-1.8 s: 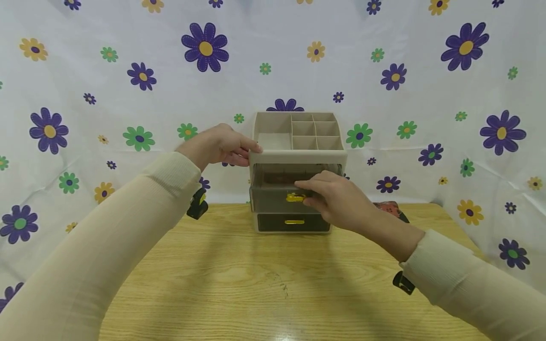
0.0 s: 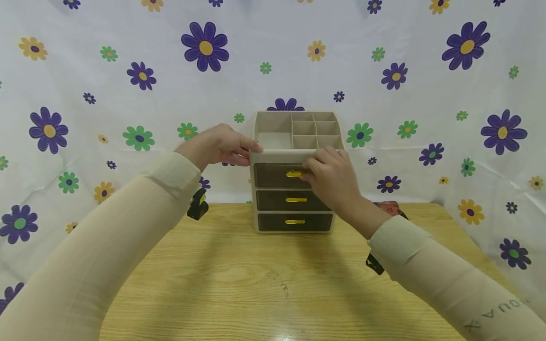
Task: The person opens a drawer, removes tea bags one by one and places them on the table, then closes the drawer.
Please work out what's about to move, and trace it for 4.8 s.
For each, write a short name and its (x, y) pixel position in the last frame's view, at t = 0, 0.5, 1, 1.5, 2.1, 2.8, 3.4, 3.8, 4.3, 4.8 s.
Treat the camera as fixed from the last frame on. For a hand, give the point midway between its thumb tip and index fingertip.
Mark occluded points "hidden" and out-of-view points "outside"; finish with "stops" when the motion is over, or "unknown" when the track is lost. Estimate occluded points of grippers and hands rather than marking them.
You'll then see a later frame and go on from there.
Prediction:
smoky plastic drawer with gold handle: (295, 200) (295, 200) (295, 200) (295, 200) (294, 200) (294, 205) (295, 212) (297, 220) (297, 229) (298, 230)
left hand: (249, 149) (250, 150) (245, 151) (246, 172) stops
right hand: (292, 172) (294, 171) (295, 176) (291, 194) (291, 196) (292, 200) (293, 212) (296, 220) (297, 234) (297, 239)

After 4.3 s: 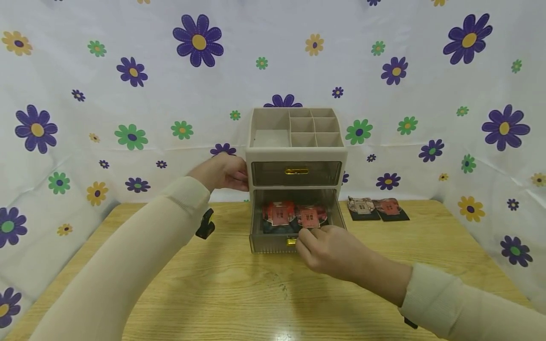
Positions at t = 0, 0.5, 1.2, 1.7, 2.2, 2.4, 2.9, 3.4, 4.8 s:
red and black tea bag: (311, 217) (311, 217) (309, 219) (304, 210) (304, 212) (307, 207) (343, 185) (367, 188) (369, 227)
right hand: (295, 235) (295, 240) (294, 216) (299, 217) (295, 210) (298, 205) (327, 181) (351, 186) (351, 224)

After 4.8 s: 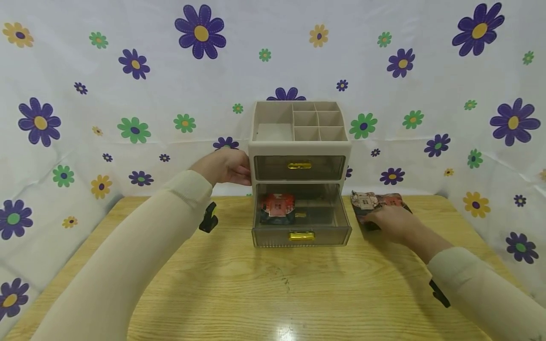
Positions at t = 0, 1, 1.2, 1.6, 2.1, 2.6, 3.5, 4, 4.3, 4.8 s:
red and black tea bag: (276, 207) (276, 207) (276, 207) (274, 211) (281, 207) (289, 202) (358, 186) (403, 199) (421, 214) (416, 241)
right hand: (354, 219) (318, 195) (288, 208) (266, 213) (271, 209) (280, 201) (344, 188) (388, 204) (402, 215) (397, 240)

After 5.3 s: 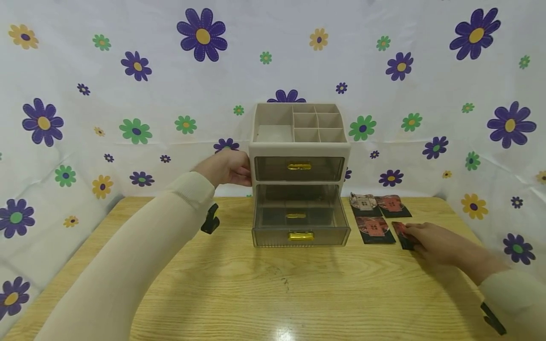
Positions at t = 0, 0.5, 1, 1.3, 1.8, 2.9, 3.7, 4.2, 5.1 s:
smoky plastic drawer with gold handle: (300, 225) (300, 225) (300, 225) (300, 225) (300, 225) (298, 221) (296, 209) (297, 200) (297, 194)
right hand: (389, 234) (385, 228) (383, 210) (368, 202) (330, 205) (287, 224) (286, 207) (289, 194) (291, 195)

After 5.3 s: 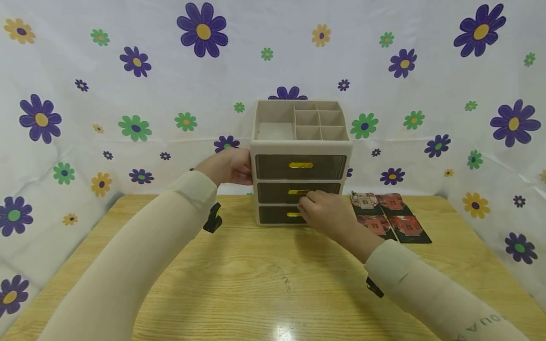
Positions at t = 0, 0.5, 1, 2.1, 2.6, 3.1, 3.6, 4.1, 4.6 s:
smoky plastic drawer with gold handle: (297, 215) (295, 215) (294, 217) (296, 239) (297, 246) stops
right hand: (291, 203) (292, 210) (291, 212) (298, 240) (296, 247) (300, 222) (298, 229) (300, 233) (301, 222)

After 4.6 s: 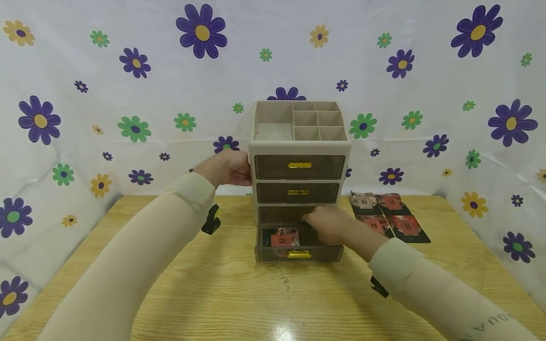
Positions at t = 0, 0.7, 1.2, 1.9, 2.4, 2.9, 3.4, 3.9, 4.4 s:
green and black tea bag: (309, 229) (327, 212) (355, 215) (381, 239) (380, 248) (382, 256) (384, 256) stops
right hand: (300, 222) (316, 209) (343, 212) (362, 232) (365, 239) (367, 244) (375, 242) (370, 223) (334, 216)

